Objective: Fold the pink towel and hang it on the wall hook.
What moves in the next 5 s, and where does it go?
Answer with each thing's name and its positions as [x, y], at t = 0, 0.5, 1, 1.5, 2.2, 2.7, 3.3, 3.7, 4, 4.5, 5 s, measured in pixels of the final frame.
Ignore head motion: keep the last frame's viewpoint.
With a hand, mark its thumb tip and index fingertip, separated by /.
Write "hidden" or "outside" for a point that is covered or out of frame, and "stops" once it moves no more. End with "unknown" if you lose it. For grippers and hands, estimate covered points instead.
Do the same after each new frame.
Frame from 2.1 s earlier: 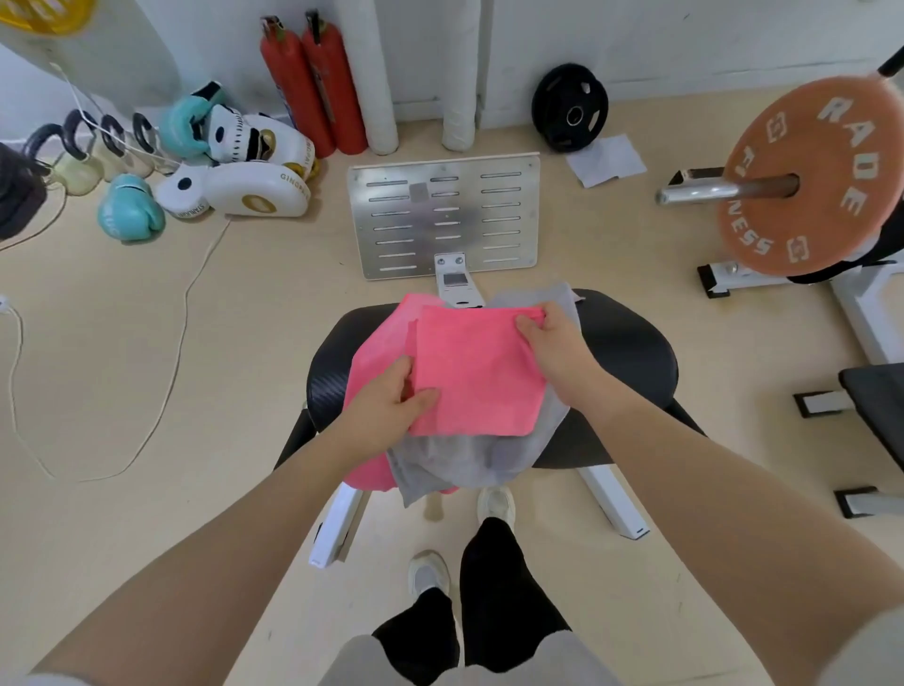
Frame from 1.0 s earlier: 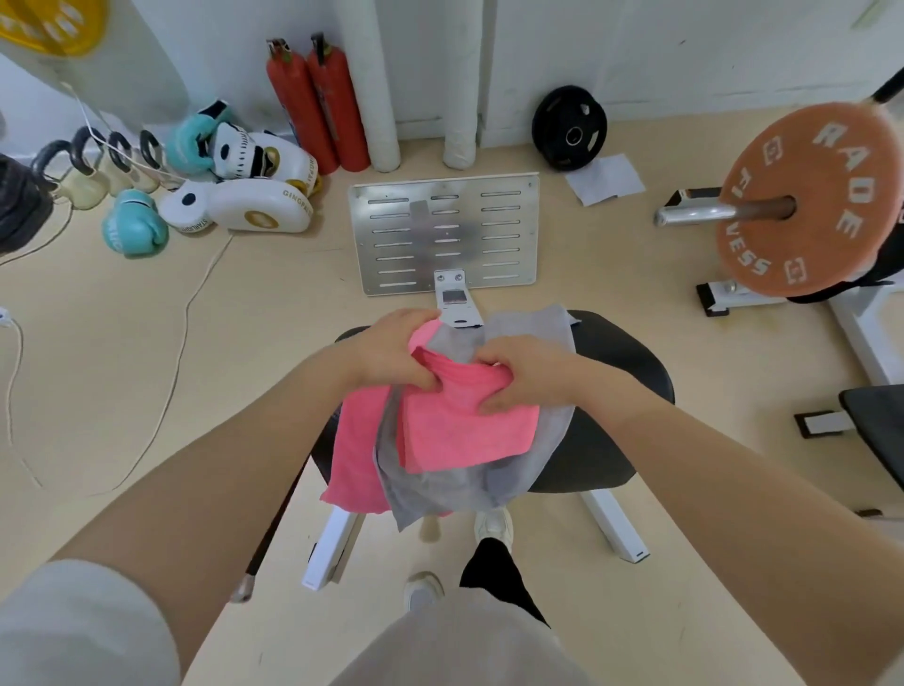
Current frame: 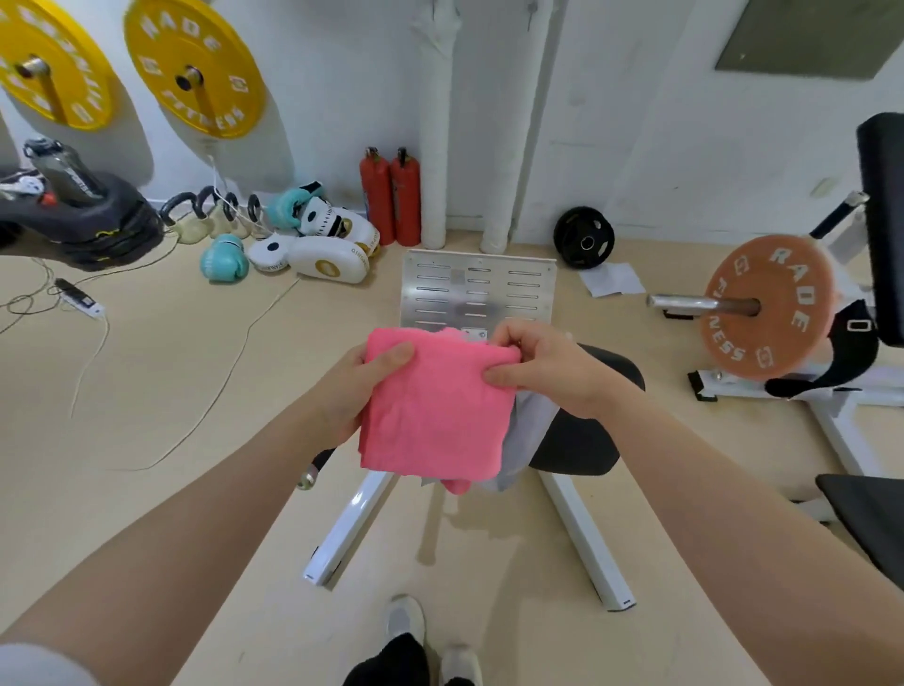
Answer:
folded pink towel: [438, 406] [361, 372] [143, 280] [209, 154] [314, 54] [380, 42] [433, 59] [436, 61] [434, 49] stops
left hand: [420, 345]/[425, 345] [309, 321]/[315, 317] [57, 219]/[70, 219] [129, 67]/[152, 70] outside outside [425, 20]/[423, 24] [422, 19]/[422, 22] [405, 33]/[411, 38] [388, 108]/[395, 115] [388, 195]/[399, 207]
right hand: [484, 379]/[497, 363] [392, 313]/[405, 305] [117, 208]/[94, 198] [170, 79]/[158, 69] outside/[308, 1] outside [446, 25]/[451, 22] [449, 33]/[453, 35] [424, 39]/[422, 42] [409, 135]/[402, 124] [388, 252]/[379, 264]

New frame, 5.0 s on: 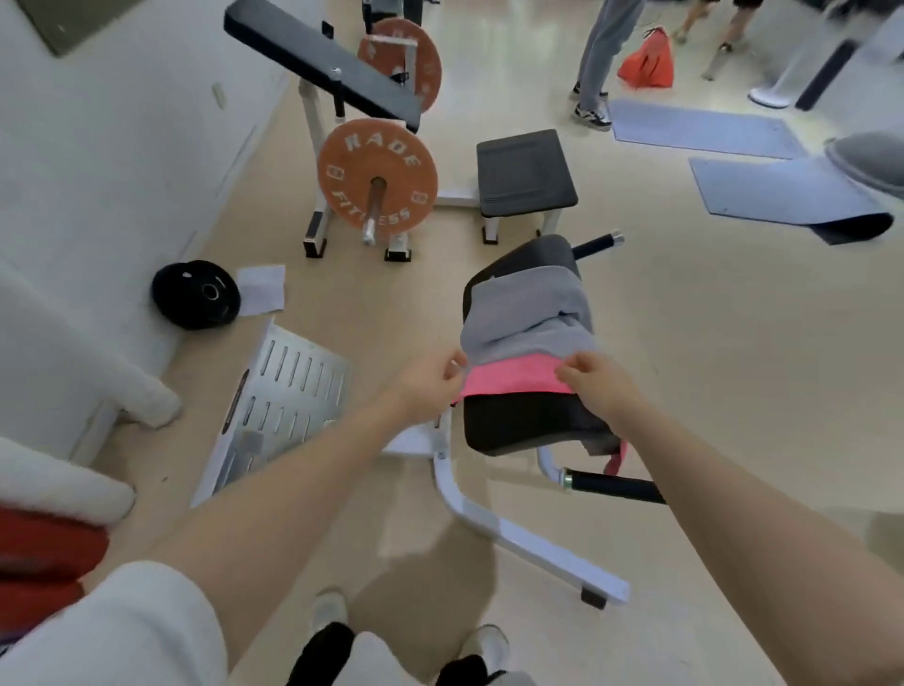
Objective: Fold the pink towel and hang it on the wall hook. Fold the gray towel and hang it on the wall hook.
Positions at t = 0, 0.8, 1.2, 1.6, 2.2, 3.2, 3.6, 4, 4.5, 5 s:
gray towel: [527, 317] [527, 317] [548, 334] [552, 330] [582, 323] [580, 263] [587, 329] [547, 336] [545, 352] [552, 354]
left hand: [461, 369]/[466, 364] [559, 353]/[561, 339] [582, 363]/[568, 350] [628, 404]/[609, 386] [671, 347]/[639, 328] [605, 221]/[627, 214] [582, 301]/[571, 313] [515, 318]/[505, 327] [502, 366]/[487, 373] [553, 251]/[527, 262]
right hand: [559, 370]/[564, 386] [583, 377]/[592, 351] [606, 351]/[619, 358] [608, 363]/[614, 372] [633, 276]/[655, 278] [624, 169]/[622, 169] [596, 213]/[603, 214] [537, 235]/[555, 233] [517, 257]/[515, 261] [541, 241]/[549, 235]

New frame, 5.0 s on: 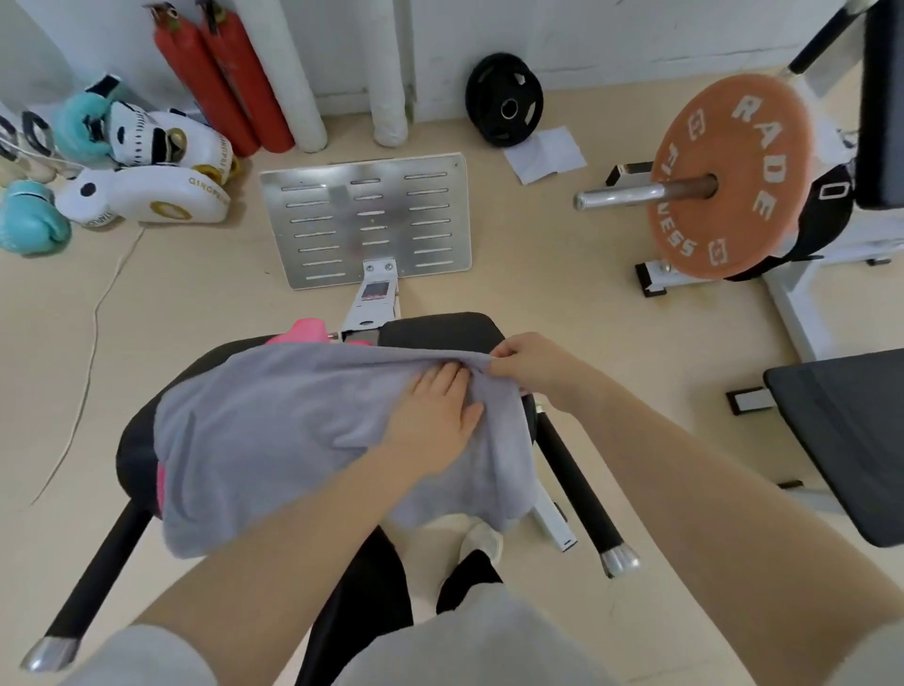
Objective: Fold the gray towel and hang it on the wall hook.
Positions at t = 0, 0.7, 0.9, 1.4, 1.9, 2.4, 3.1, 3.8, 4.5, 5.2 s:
gray towel: [339, 431] [363, 446] [344, 444] [282, 459] [259, 458] [217, 457] [216, 465] [248, 663] outside outside
left hand: [477, 396]/[463, 361] [523, 437]/[505, 355] [494, 412]/[466, 339] [193, 401]/[221, 380] [203, 387]/[182, 408] [171, 377]/[182, 360] [172, 366]/[173, 359] [185, 556]/[152, 631] outside [77, 672]/[152, 594]
right hand: [483, 367]/[487, 374] [545, 385]/[544, 378] [485, 386]/[482, 394] [268, 400]/[254, 392] [209, 395]/[205, 391] [152, 394]/[147, 392] [197, 357]/[209, 366] [300, 594]/[356, 630] [656, 680]/[629, 635] [539, 638]/[560, 609]

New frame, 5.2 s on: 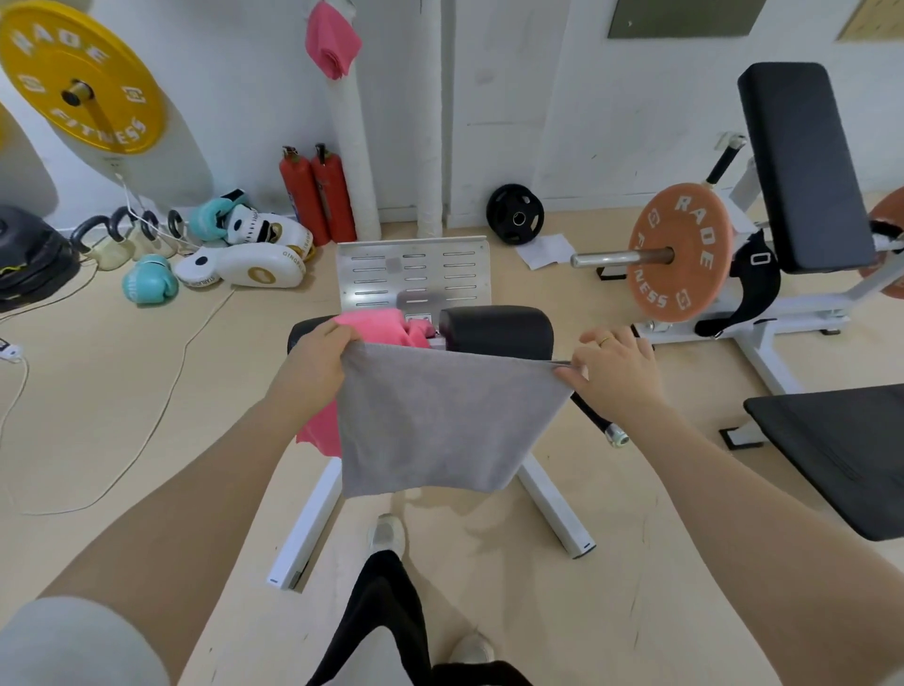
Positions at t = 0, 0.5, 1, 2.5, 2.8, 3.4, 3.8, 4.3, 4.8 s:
gray towel: [445, 417] [426, 350] [432, 340] [436, 357] [440, 359] [426, 341] [409, 321] [411, 307] [411, 303]
left hand: [326, 353]/[356, 335] [330, 312]/[351, 295] [355, 290]/[366, 284] [362, 377]/[362, 392] [365, 384]/[361, 392] [425, 332]/[425, 306] [407, 291]/[410, 289] [397, 270]/[416, 267] [394, 264]/[409, 261]
right hand: [561, 362]/[572, 369] [518, 305]/[513, 287] [501, 276]/[492, 267] [507, 370]/[511, 380] [519, 368]/[521, 379] [427, 332]/[405, 312] [409, 285]/[408, 268] [402, 262]/[414, 261] [420, 263]/[425, 265]

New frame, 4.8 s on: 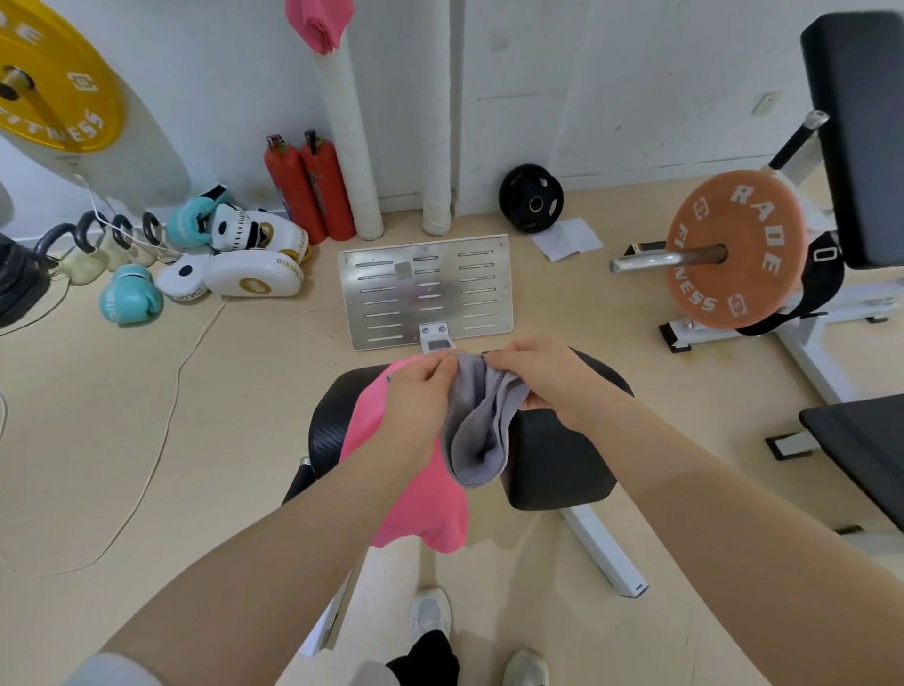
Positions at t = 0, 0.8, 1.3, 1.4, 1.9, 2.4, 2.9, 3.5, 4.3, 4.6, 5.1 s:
gray towel: [480, 419] [480, 422] [475, 420] [470, 422] [460, 427] [450, 373] [538, 409] [653, 576] [573, 397] [567, 411] [576, 421]
left hand: [451, 361]/[472, 357] [475, 364]/[499, 364] [464, 364]/[487, 361] [460, 368]/[483, 365] [452, 359]/[469, 348] [404, 331]/[432, 307] [464, 350]/[504, 363] [573, 458]/[602, 480] [519, 313]/[512, 318] [555, 377]/[545, 352] [529, 459]/[514, 442]
right hand: [487, 359]/[496, 366] [479, 357]/[465, 361] [472, 367]/[467, 374] [461, 370]/[471, 382] [458, 365]/[485, 349] [465, 414]/[469, 361] [613, 393]/[596, 358] [696, 500]/[695, 469] [597, 317]/[601, 307] [578, 372]/[578, 357] [619, 441]/[631, 447]

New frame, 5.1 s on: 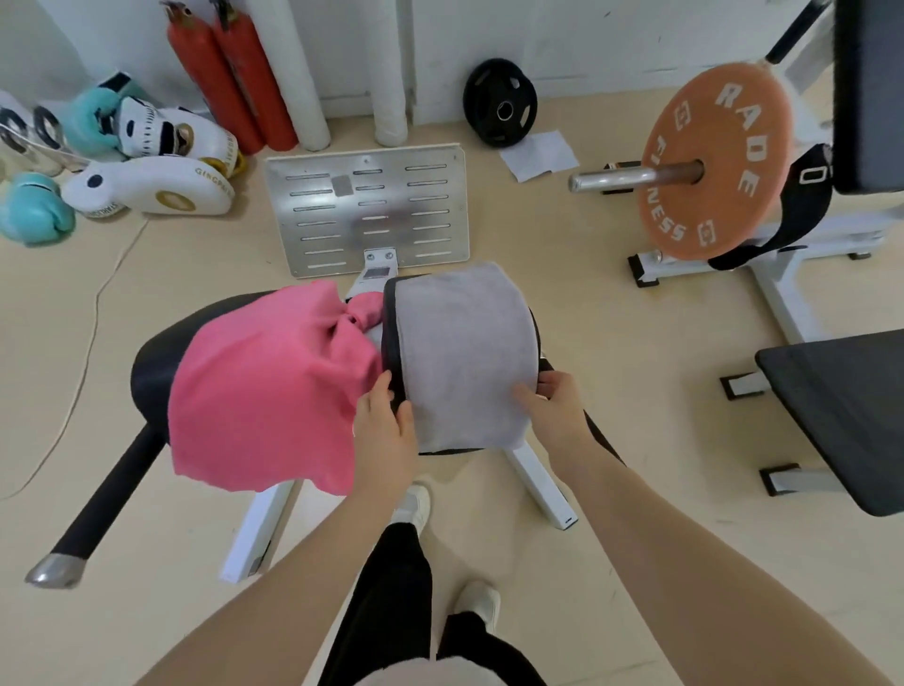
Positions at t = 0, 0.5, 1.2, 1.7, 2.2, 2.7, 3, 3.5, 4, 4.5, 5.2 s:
gray towel: [466, 359] [471, 369] [489, 400] [485, 333] [484, 316] [482, 314] [485, 325] [493, 294] [610, 323] [317, 414] outside
left hand: [403, 403]/[393, 383] [429, 395]/[438, 421] [451, 446]/[430, 410] [439, 369]/[458, 354] [441, 260]/[441, 275] [437, 257]/[428, 215] [481, 289]/[461, 274] [484, 256]/[502, 199] [648, 258]/[567, 231] [217, 400]/[174, 348] outside
right hand: [509, 384]/[526, 390] [490, 398]/[487, 399] [555, 448]/[546, 407] [532, 352]/[525, 347] [523, 266]/[524, 289] [511, 258]/[524, 267] [505, 288]/[525, 302] [527, 287]/[532, 267] [610, 201]/[609, 148] [409, 319]/[382, 299] outside

